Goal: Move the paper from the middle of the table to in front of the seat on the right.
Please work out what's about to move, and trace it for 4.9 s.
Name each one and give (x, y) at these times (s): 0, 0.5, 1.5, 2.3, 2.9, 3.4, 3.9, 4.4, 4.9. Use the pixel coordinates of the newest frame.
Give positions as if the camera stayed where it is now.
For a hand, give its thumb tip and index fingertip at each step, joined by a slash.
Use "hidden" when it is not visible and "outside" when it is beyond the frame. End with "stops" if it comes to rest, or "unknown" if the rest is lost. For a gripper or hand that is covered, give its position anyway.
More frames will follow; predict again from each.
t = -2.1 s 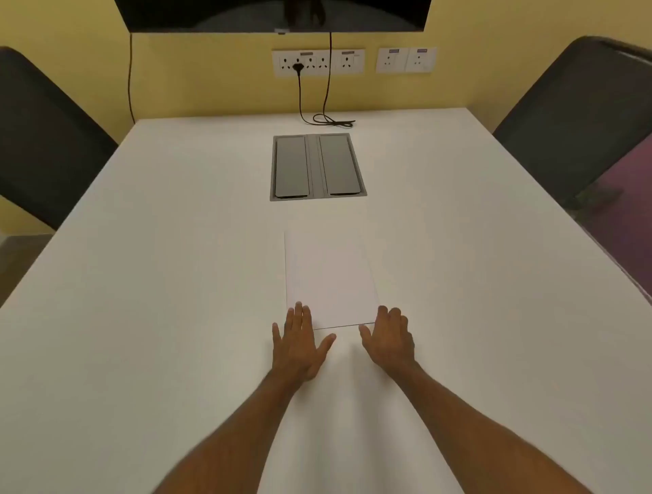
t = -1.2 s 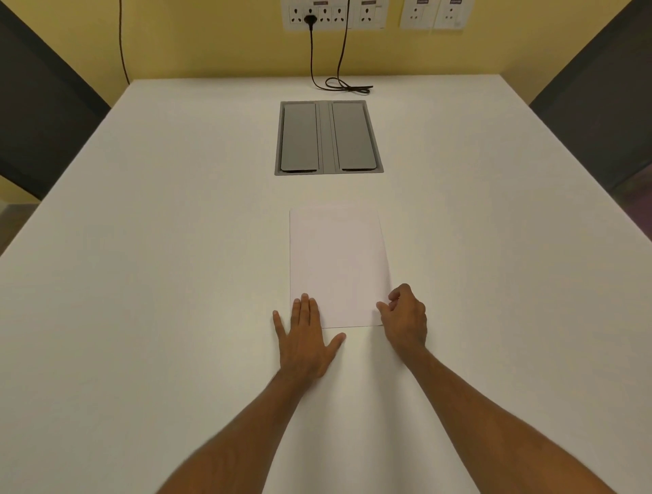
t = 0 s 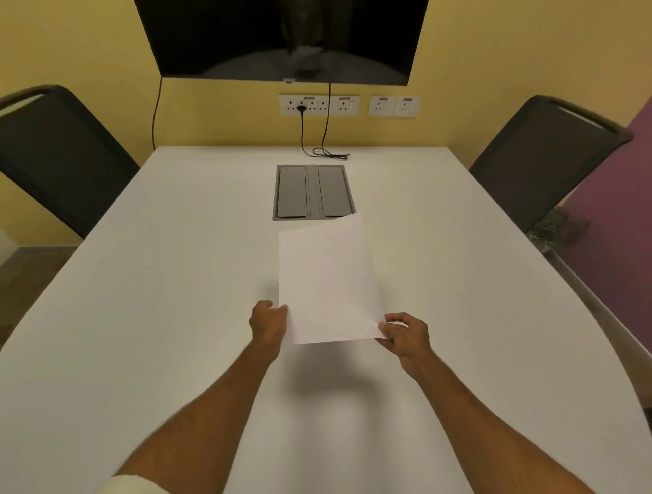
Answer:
white paper sheet: (327, 282) (378, 306) outside outside outside outside outside (633, 127) (558, 105)
left hand: (284, 309)/(276, 304) (311, 330)/(315, 317) outside outside outside outside outside (631, 144)/(616, 142) (563, 127)/(554, 123)
right hand: (381, 328)/(384, 321) (434, 360)/(436, 355) unknown

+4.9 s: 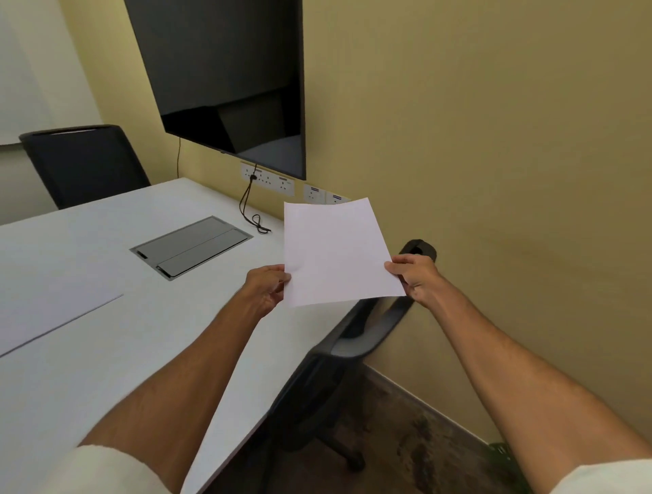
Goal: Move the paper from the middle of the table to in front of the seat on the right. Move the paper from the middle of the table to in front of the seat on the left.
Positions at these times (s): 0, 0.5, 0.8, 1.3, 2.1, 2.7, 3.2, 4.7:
white paper sheet: (336, 252) (291, 239) (264, 258) (255, 292) (261, 310) (257, 313) (256, 300) (256, 300)
left hand: (290, 281)/(291, 270) (260, 263)/(257, 257) (245, 281)/(240, 275) (248, 312)/(241, 306) (254, 329)/(247, 326) (258, 328)/(240, 323) (251, 318)/(229, 318) unknown
right hand: (385, 269)/(389, 264) (330, 241)/(331, 235) (304, 250)/(304, 244) (293, 280)/(292, 275) (296, 295)/(296, 290) (293, 302)/(285, 292) (289, 287)/(287, 279) outside

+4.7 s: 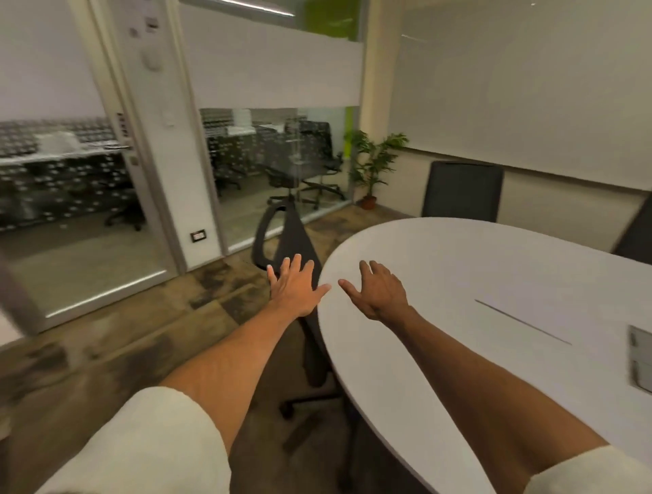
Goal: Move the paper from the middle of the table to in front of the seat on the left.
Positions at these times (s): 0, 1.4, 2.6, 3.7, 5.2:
left hand: (325, 281)/(306, 257) (194, 198)/(186, 190) (303, 177)/(305, 172) (401, 198)/(412, 196) (468, 253)/(485, 258)
right hand: (337, 277)/(359, 263) (200, 198)/(216, 191) (305, 178)/(318, 177) (401, 200)/(414, 206) (466, 255)/(472, 266)

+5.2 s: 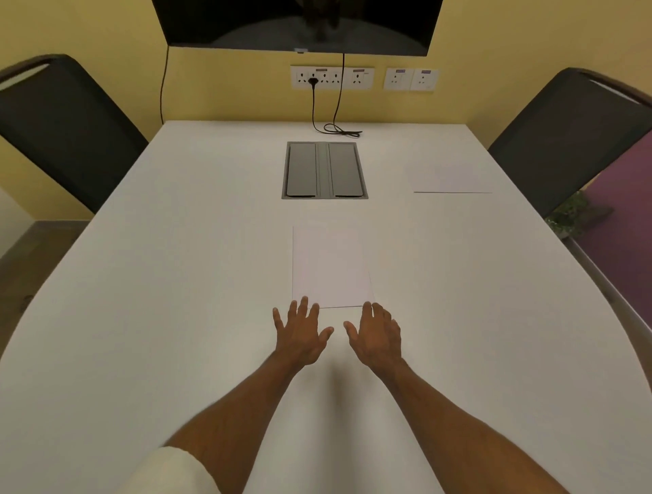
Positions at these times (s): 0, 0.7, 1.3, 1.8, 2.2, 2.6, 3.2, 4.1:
white paper sheet: (331, 265) (331, 265) (330, 269) (331, 267) (339, 273) (385, 293) (619, 416) outside
left hand: (328, 322)/(313, 299) (324, 300)/(308, 280) (326, 305)/(309, 284) (323, 298)/(304, 281) (302, 304)/(292, 300) (330, 334)/(333, 320) outside/(563, 459) outside
right hand: (349, 319)/(369, 302) (358, 289)/(374, 285) (370, 288)/(373, 282) (372, 292)/(375, 286) (390, 312)/(395, 304) (453, 362)/(457, 350) outside outside

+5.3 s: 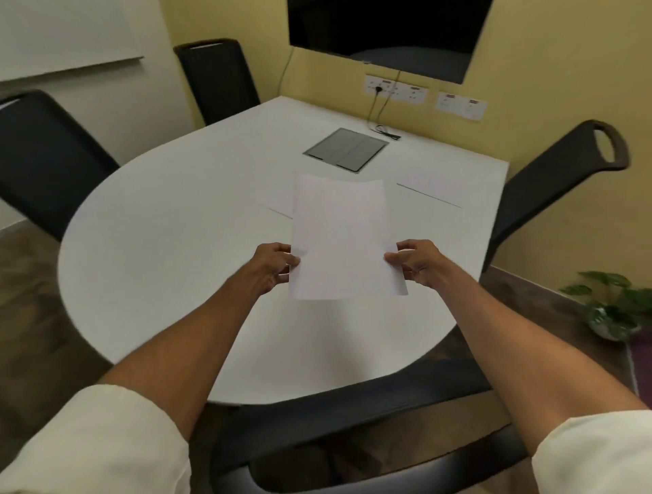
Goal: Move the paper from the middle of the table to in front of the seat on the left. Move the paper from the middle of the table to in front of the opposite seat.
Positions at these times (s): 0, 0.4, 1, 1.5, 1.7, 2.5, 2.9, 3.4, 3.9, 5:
white paper sheet: (344, 238) (315, 250) (305, 280) (308, 289) (310, 289) (309, 292) (310, 292) (317, 288) stops
left hand: (297, 267)/(300, 254) (276, 282)/(275, 270) (275, 306)/(270, 298) (281, 312)/(274, 307) (281, 312)/(274, 309) (282, 312)/(272, 297) (282, 312)/(272, 297) (271, 297)/(263, 287) (258, 272)/(238, 260) outside
right hand: (385, 260)/(387, 252) (354, 265)/(356, 258) (335, 291)/(339, 284) (338, 299)/(344, 294) (341, 301)/(347, 295) (339, 311)/(338, 294) (338, 311)/(338, 293) (338, 280)/(352, 269) (307, 265)/(326, 249) outside/(26, 259)

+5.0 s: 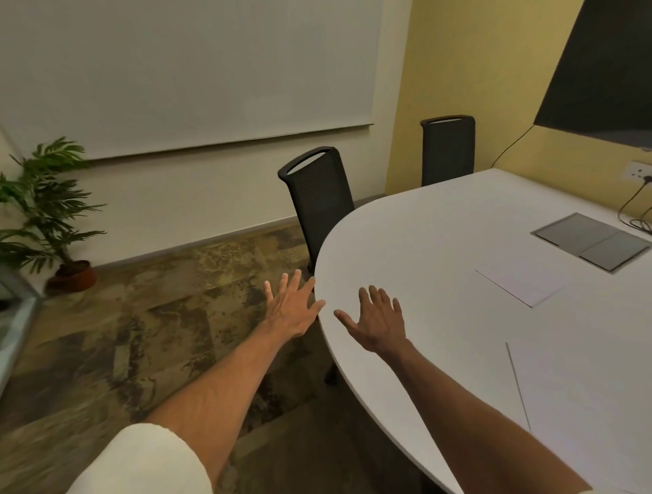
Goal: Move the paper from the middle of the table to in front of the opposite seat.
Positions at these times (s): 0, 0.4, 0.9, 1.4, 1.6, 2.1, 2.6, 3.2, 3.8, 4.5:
white paper sheet: (522, 277) (522, 277) (522, 277) (522, 277) (522, 277) (522, 277) (522, 277) (523, 274) (521, 275) (496, 241)
left hand: (323, 297)/(313, 273) (355, 256)/(348, 238) (413, 238)/(411, 226) (459, 247)/(461, 240) (472, 255)/(474, 248) (491, 269)/(494, 261) (495, 279)/(498, 268) (495, 280)/(498, 268) (492, 278)/(494, 268) (462, 230)/(462, 231)
right hand: (337, 310)/(362, 287) (364, 261)/(387, 249) (422, 242)/(447, 240) (466, 241)/(494, 246) (481, 250)/(509, 256) (507, 276)/(533, 285) (516, 288)/(542, 291) (538, 291)/(550, 291) (536, 289)/(542, 289) (510, 255)/(517, 254)

